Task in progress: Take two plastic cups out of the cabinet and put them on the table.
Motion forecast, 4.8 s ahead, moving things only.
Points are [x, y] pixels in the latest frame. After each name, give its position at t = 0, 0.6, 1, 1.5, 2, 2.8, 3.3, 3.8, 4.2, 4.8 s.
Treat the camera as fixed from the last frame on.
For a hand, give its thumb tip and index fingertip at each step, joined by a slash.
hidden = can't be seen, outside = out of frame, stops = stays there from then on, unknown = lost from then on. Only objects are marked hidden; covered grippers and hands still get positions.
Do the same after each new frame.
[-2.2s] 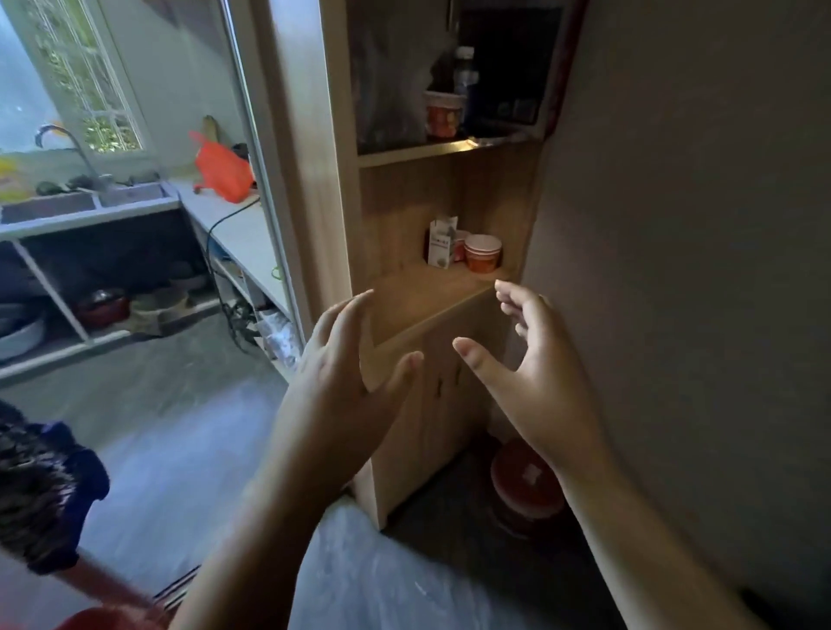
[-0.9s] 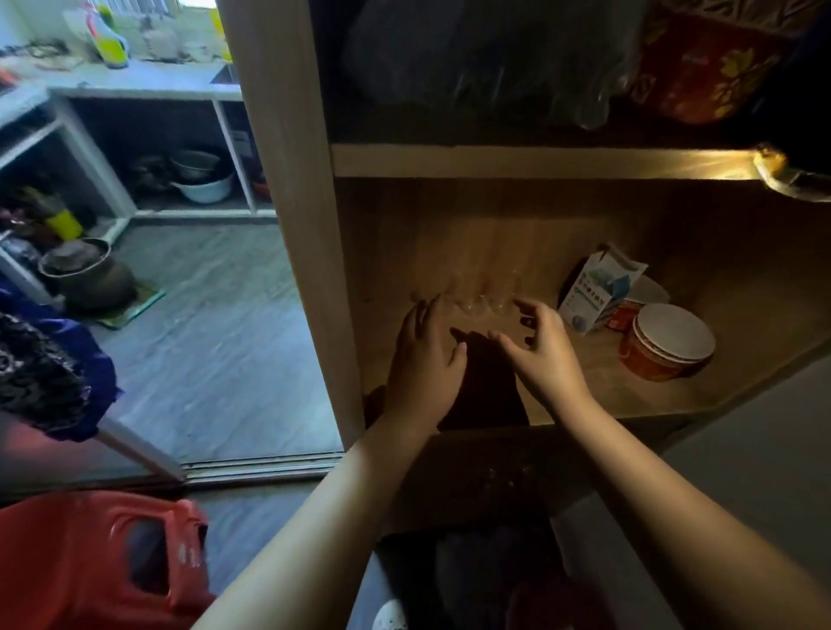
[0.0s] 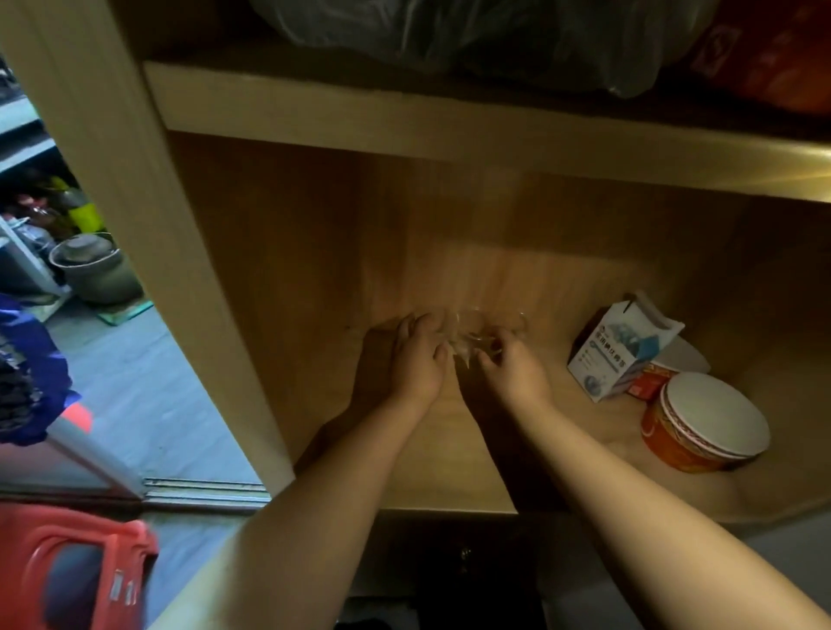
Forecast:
clear plastic cup: [426, 326] [412, 339] [404, 364] [413, 360] [434, 387] hidden hidden hidden hidden hidden
clear plastic cup: [470, 333] [459, 357] [457, 372] [462, 370] [495, 393] outside hidden hidden hidden hidden
left hand: [440, 340]/[433, 313] [433, 359]/[430, 362] [434, 380]/[424, 373] [445, 378]/[417, 341] [449, 402]/[410, 344] outside unknown
right hand: [475, 350]/[482, 334] [481, 372]/[479, 364] [481, 387]/[490, 350] [457, 388]/[483, 339] [474, 413]/[496, 357] outside unknown

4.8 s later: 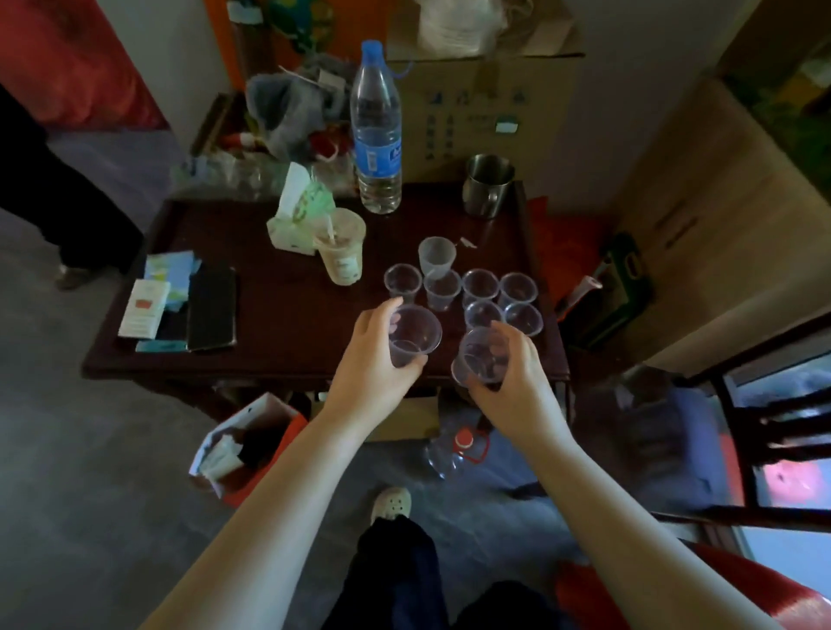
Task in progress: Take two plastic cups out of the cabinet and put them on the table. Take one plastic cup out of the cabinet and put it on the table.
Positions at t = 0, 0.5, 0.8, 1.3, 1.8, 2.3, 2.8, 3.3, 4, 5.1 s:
clear plastic cup: [412, 335] [399, 316] stops
clear plastic cup: [482, 357] [443, 310] [444, 313] [445, 321] stops
left hand: [424, 352]/[401, 293] [403, 330]/[391, 282] [402, 328]/[393, 282] [402, 332]/[393, 282] [405, 334]/[399, 287] [404, 326]/[388, 279] [537, 308]/[527, 233] unknown
right hand: [464, 374]/[488, 321] [432, 323]/[451, 279] [434, 324]/[452, 285] [434, 333]/[452, 295] [436, 335]/[454, 297] [437, 320]/[466, 289] [586, 312]/[642, 278] unknown

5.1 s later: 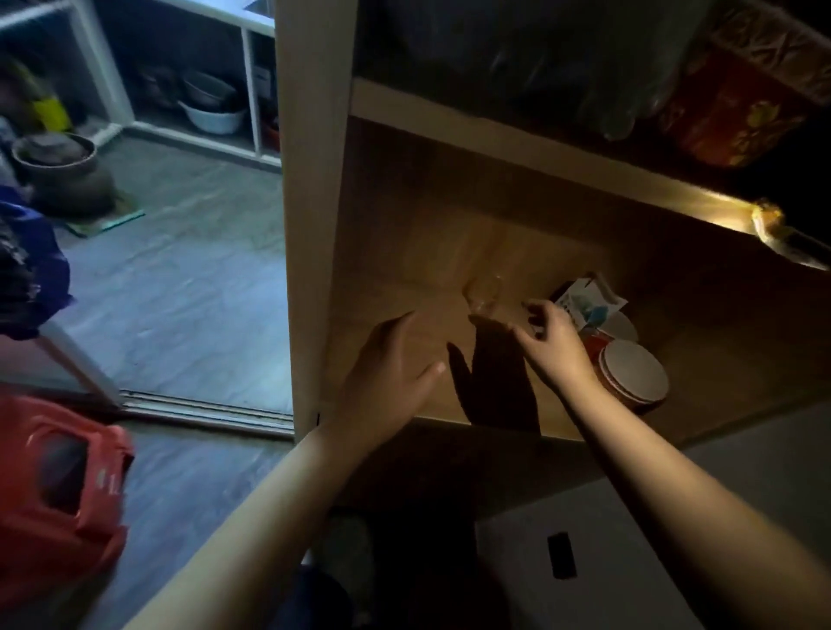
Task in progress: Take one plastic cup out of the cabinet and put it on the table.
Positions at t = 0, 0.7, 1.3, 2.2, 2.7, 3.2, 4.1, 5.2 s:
clear plastic cup: [483, 295] [486, 293] [492, 297] [466, 331] [206, 432] hidden hidden hidden
left hand: [443, 357]/[415, 300] [457, 337]/[441, 295] [448, 355]/[437, 320] [462, 363]/[441, 314] [252, 471]/[189, 424] unknown
right hand: [507, 322]/[524, 300] [491, 293]/[509, 277] [490, 302]/[510, 279] [481, 343]/[494, 285] [275, 446]/[264, 365] unknown

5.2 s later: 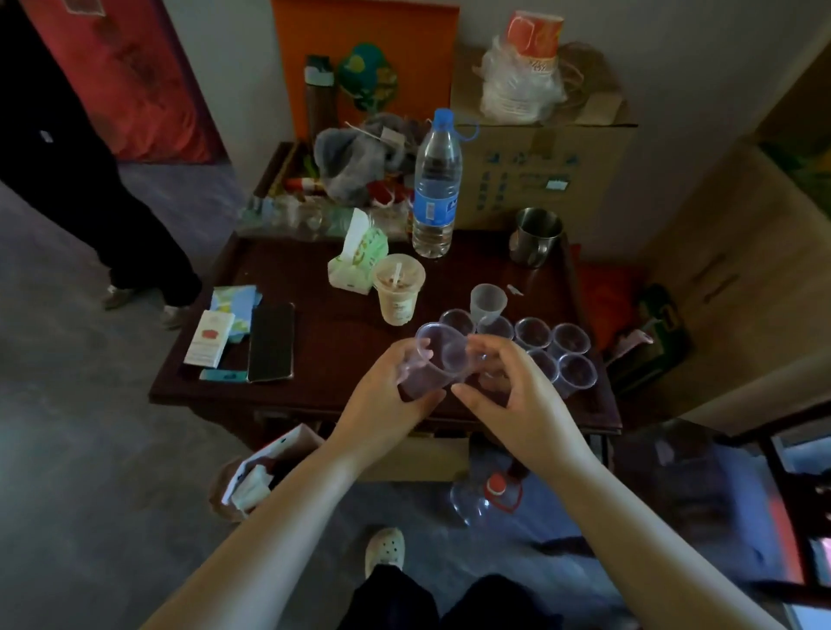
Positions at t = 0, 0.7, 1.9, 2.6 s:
clear plastic cup: [435, 360] [420, 327] [423, 337] [423, 340]
left hand: [446, 392]/[438, 347] [412, 353]/[412, 315] [413, 356]/[412, 325] [415, 360]/[413, 326]
right hand: [454, 387]/[467, 335] [417, 346]/[429, 299] [422, 355]/[429, 315] [422, 355]/[429, 319]

